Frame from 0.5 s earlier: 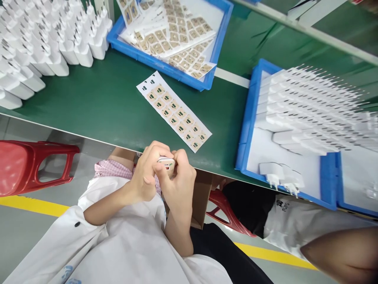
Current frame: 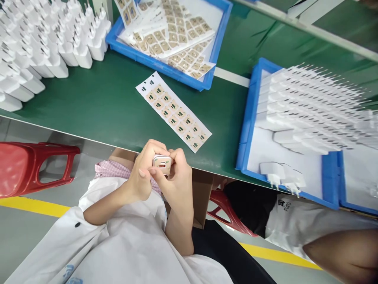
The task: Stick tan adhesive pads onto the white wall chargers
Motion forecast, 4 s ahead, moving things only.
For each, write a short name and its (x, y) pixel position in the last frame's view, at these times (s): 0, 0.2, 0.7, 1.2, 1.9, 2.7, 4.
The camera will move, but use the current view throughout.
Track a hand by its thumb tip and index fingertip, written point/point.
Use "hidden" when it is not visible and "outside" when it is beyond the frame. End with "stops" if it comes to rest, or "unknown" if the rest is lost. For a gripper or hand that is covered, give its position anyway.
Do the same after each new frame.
white wall charger: (162, 163) (158, 158) (155, 159) (154, 160) (156, 169) (193, 159) hidden
left hand: (141, 177)/(166, 158) (149, 159)/(164, 156) (151, 146)/(162, 157) (150, 145)/(160, 159) (146, 151)/(158, 170) (141, 139)/(159, 148) (153, 108)/(153, 107)
right hand: (152, 160)/(171, 169) (155, 162)/(167, 168) (154, 167)/(161, 171) (155, 168)/(161, 171) (167, 167)/(162, 174) unknown

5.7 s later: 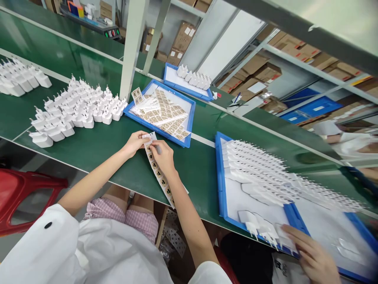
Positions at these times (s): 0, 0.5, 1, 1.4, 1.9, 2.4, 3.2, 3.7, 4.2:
white backing sheet of tan pads: (164, 174) (160, 170) (152, 166) stops
white wall charger: (41, 140) (41, 140) (46, 141) (46, 151) (118, 185) (162, 203) (162, 210) stops
tan adhesive pad: (155, 148) (155, 150) (165, 174) (162, 168) (164, 192) (188, 206) (165, 213) stops
right hand: (152, 145)/(149, 146) (160, 150)/(159, 154) (163, 176)/(165, 181) (162, 170)/(163, 175) (168, 190)/(167, 199) (188, 210)/(181, 224) (169, 217)/(169, 228) (169, 216)/(167, 225) (168, 214)/(167, 222)

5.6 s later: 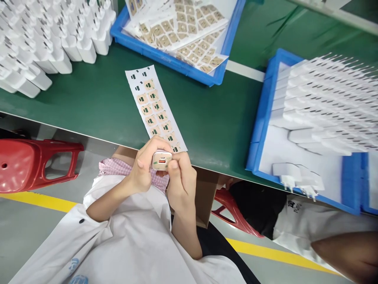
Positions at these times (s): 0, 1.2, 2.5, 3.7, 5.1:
white backing sheet of tan pads: (155, 111) (155, 111) (155, 111) (155, 111) (157, 123)
white wall charger: (162, 159) (159, 160) (159, 160) (154, 159) (353, 191)
left hand: (138, 167)/(171, 156) (142, 164)/(166, 158) (145, 143)/(158, 161) (137, 147)/(165, 145) (146, 113)/(144, 91)
right hand: (169, 158)/(170, 171) (164, 168)/(169, 173) (159, 170)/(156, 176) (168, 174)/(165, 170) outside/(363, 168)

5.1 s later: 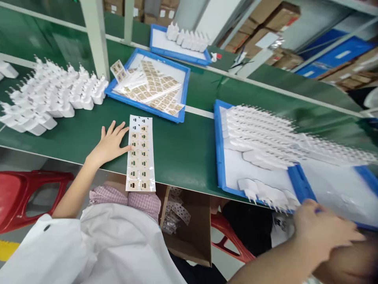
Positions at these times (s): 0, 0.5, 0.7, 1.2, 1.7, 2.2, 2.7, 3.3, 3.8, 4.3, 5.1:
white backing sheet of tan pads: (141, 153) (141, 159) (143, 160) (142, 161) (141, 164) (138, 147) stops
white wall charger: (46, 121) (46, 121) (46, 121) (46, 121) (46, 121) (46, 121) (48, 120) (111, 174) (128, 181) (128, 179) (131, 176)
tan adhesive pad: hidden hidden hidden hidden (137, 138) (136, 155) (130, 151) (146, 171) (142, 188) (143, 186) (142, 181)
left hand: (133, 145)/(131, 129) (137, 150)/(139, 133) (137, 149)/(137, 135) (136, 149)/(137, 137) (136, 149)/(138, 137) (110, 137)/(117, 123) (56, 128)/(67, 130) (125, 193)/(127, 166) (143, 211)/(150, 177) (145, 204)/(151, 177) (146, 195)/(151, 175)
right hand: (309, 188)/(292, 182) (142, 139)/(139, 132) (138, 143)/(135, 134) (141, 141)/(137, 139) (137, 138)/(136, 142) (135, 152)/(140, 160) (132, 154)/(137, 160) (145, 173)/(145, 186) (146, 188)/(150, 201) (147, 188)/(151, 199) (144, 184)/(149, 197)

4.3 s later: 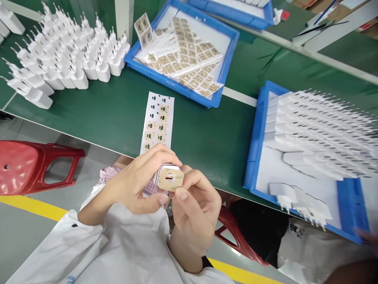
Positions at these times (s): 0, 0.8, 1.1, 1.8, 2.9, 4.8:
white wall charger: (167, 175) (168, 171) (165, 165) (175, 170) (174, 172) (181, 181)
tan adhesive pad: (171, 179) (170, 173) (167, 166) (175, 171) (174, 173) hidden
left hand: (180, 206)/(185, 171) (180, 195)/(182, 168) (166, 164)/(177, 164) (161, 193)/(181, 166) (170, 159)/(180, 170) (163, 168)/(186, 167)
right hand: (178, 184)/(179, 195) (172, 177)/(176, 192) (165, 172)/(172, 184) (162, 165)/(181, 182) (168, 180)/(179, 188) (178, 197)/(176, 196)

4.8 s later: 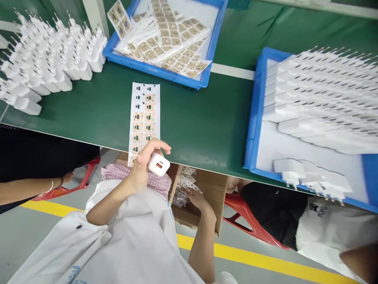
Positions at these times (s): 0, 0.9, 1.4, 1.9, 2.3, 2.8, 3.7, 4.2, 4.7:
white backing sheet of tan pads: (145, 125) (145, 125) (143, 129) (143, 130) (140, 131) (131, 130) stops
white wall charger: (158, 165) (359, 185) (369, 189) outside outside hidden hidden hidden hidden
white wall charger: hidden hidden hidden hidden hidden hidden (91, 94) (125, 145) (150, 173)
tan adhesive pad: hidden hidden hidden hidden hidden (144, 118) (149, 122) (164, 138) (176, 175)
left hand: (137, 154)/(168, 152) (139, 133)/(148, 134) (136, 113)/(140, 104) (135, 125)/(140, 111) (137, 126)/(140, 113) (129, 120)/(130, 102) (92, 99)/(90, 90) (134, 152)/(125, 128) (164, 199)/(149, 161)
right hand: (178, 187)/(177, 186) outside/(377, 181) unknown

